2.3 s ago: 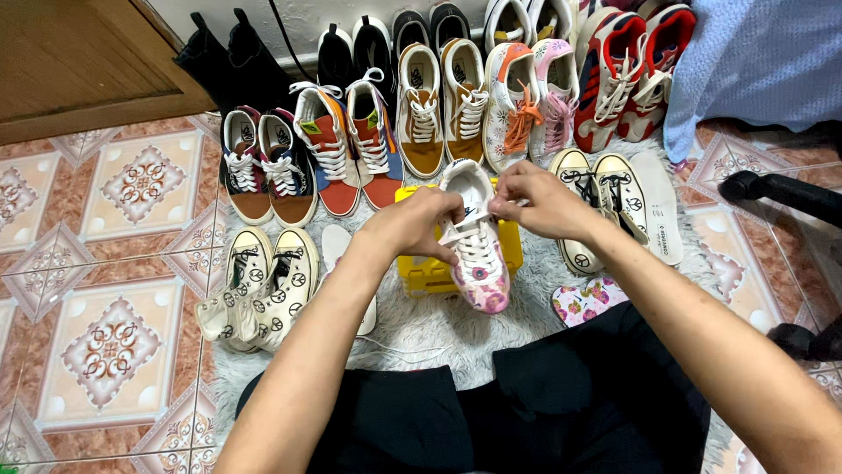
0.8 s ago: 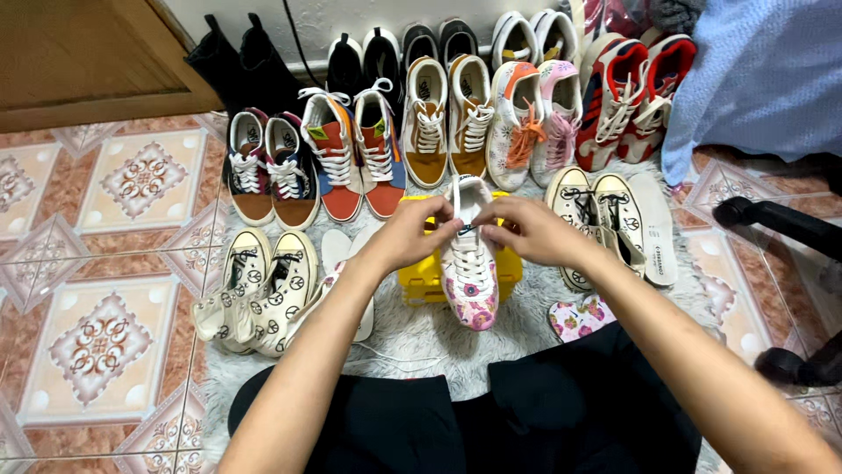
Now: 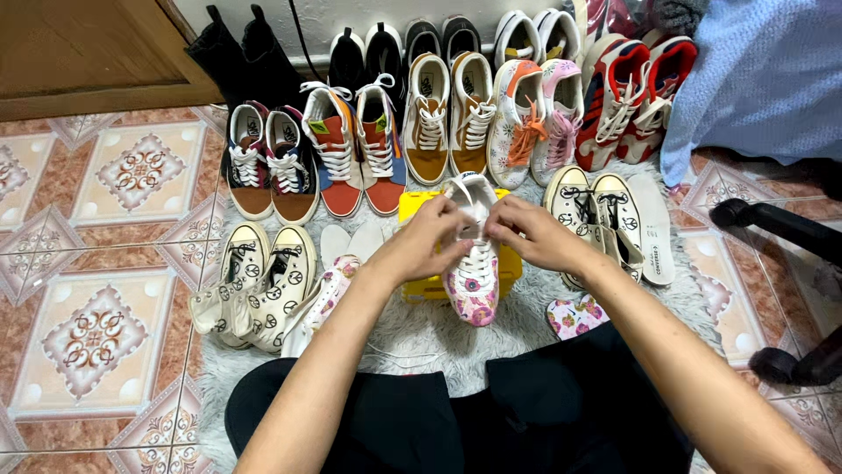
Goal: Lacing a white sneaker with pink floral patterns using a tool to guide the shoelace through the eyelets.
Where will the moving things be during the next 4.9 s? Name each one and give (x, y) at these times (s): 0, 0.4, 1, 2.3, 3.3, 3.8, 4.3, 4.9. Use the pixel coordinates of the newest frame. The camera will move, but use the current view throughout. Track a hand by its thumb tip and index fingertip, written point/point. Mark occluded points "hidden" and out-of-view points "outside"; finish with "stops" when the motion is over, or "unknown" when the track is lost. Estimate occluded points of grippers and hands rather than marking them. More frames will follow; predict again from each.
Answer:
white sneaker with pink floral pattern: (472, 254) (474, 255) (481, 248) (469, 229) stops
white shoelace: (474, 255) (475, 256) (478, 252) (467, 239) stops
left hand: (469, 249)/(466, 234) (471, 241)/(468, 237) (499, 221)/(497, 208) (470, 199)/(467, 183) (464, 201)/(464, 190) stops
right hand: (487, 228)/(491, 234) (487, 228)/(495, 235) (461, 307)/(501, 214) (444, 277)/(500, 207) (442, 282)/(499, 211) (444, 282)/(501, 222) stops

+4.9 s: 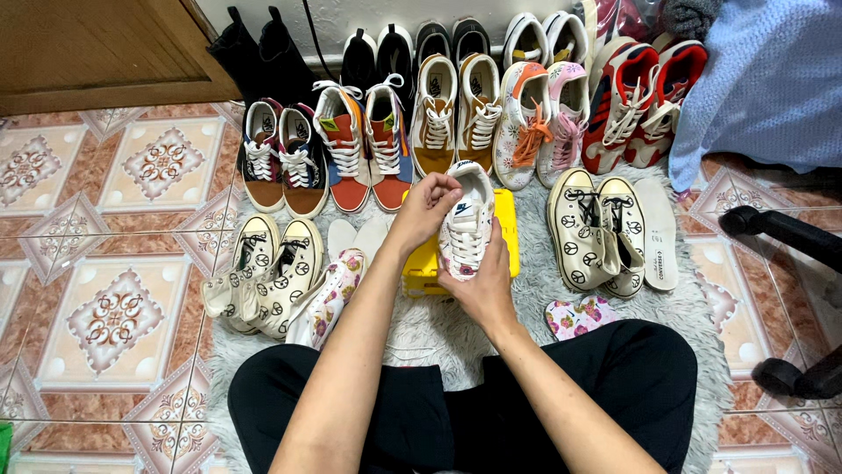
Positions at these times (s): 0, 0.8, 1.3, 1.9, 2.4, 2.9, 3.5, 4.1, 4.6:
white shoelace: (463, 237) (464, 236) (465, 232) (470, 234) (469, 234) (464, 232) (466, 234) (459, 229) (466, 220)
left hand: (460, 192)/(460, 182) (471, 200)/(470, 164) (463, 201)/(461, 178) (469, 228)/(463, 225) (467, 222)/(464, 220) (469, 199)/(469, 179) (417, 197)/(428, 174) (460, 185)/(463, 178) (447, 204)/(440, 178)
right hand: (441, 271)/(497, 215) (443, 271)/(498, 214) (441, 275)/(496, 217) (444, 273)/(496, 214) (444, 271)/(497, 217) (446, 272)/(492, 220) (449, 262)/(497, 217) (453, 206)/(457, 197) (478, 149)/(482, 127)

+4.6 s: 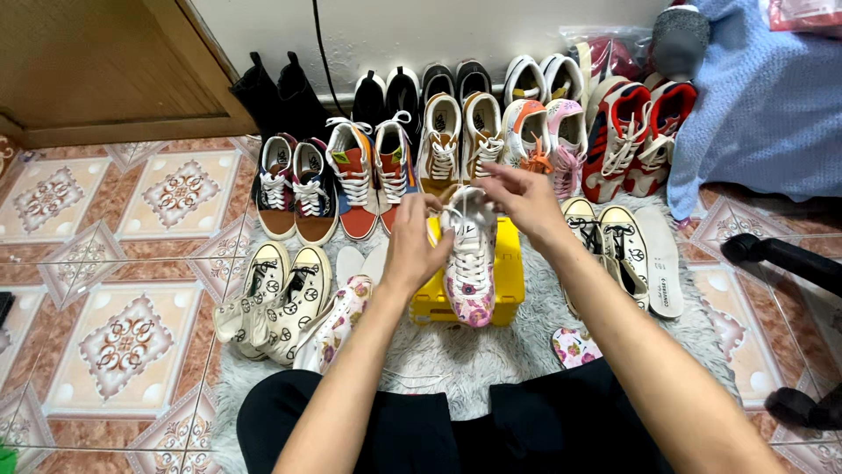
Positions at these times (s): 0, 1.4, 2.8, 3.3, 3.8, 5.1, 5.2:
white shoelace: (468, 249) (461, 245) (486, 252) stops
left hand: (450, 233)/(443, 209) (364, 208)/(367, 209) (474, 266)/(461, 243) (469, 253)/(463, 247) (466, 243)/(465, 246) (465, 256)/(465, 237) (468, 259)/(466, 242)
right hand: (479, 183)/(482, 162) (442, 215)/(451, 186) (637, 253)/(656, 214) (682, 167)/(680, 166) (671, 172)/(668, 169) (653, 180)/(649, 172) (676, 174)/(672, 168)

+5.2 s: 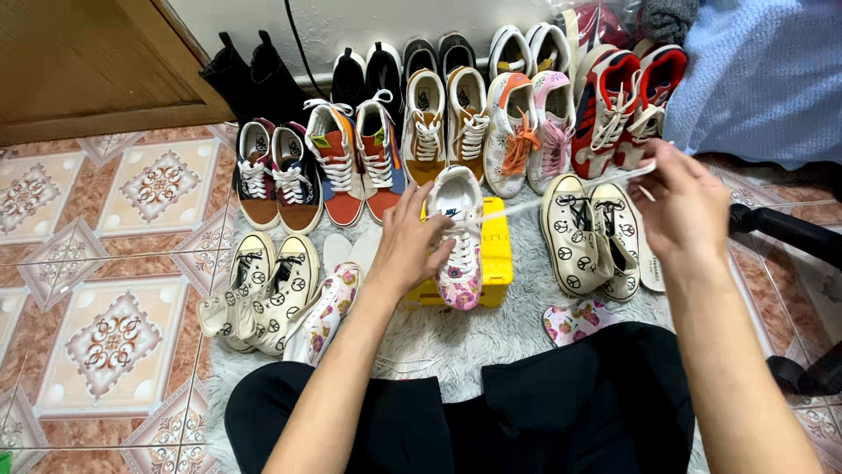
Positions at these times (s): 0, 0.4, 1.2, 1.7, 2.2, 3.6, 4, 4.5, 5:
white shoelace: (468, 230) (462, 250) (457, 248) (457, 243) (454, 248) (450, 248) (443, 244) (438, 234) (438, 235)
left hand: (452, 244)/(449, 227) (453, 238)/(453, 236) (461, 230)/(465, 225) (457, 229)/(449, 223) (457, 229)/(446, 224) (455, 231)/(451, 228) (428, 205)/(433, 203) (323, 159)/(319, 156) (305, 171)/(305, 172)
right hand: (662, 148)/(658, 142) (527, 221)/(526, 218) (469, 230)/(477, 237) (522, 219)/(519, 208) (503, 252)/(486, 263) (468, 219)/(459, 216) (472, 225)/(469, 230) (476, 228)/(472, 235) (473, 223)/(468, 229)

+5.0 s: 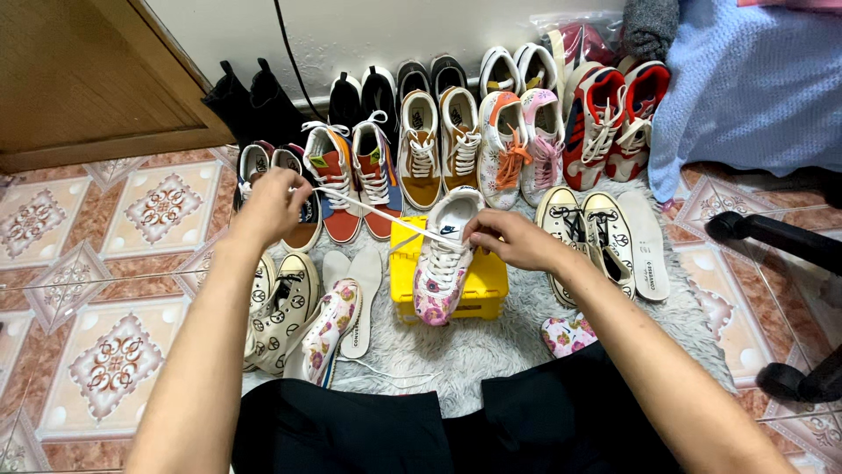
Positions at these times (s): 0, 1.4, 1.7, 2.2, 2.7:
white shoelace: (438, 248) (452, 261) (442, 258) (452, 259) (447, 267)
left hand: (307, 189)/(307, 190) (441, 245)/(438, 243) (410, 234)/(409, 234) (435, 232)/(435, 230) (430, 237)/(437, 223)

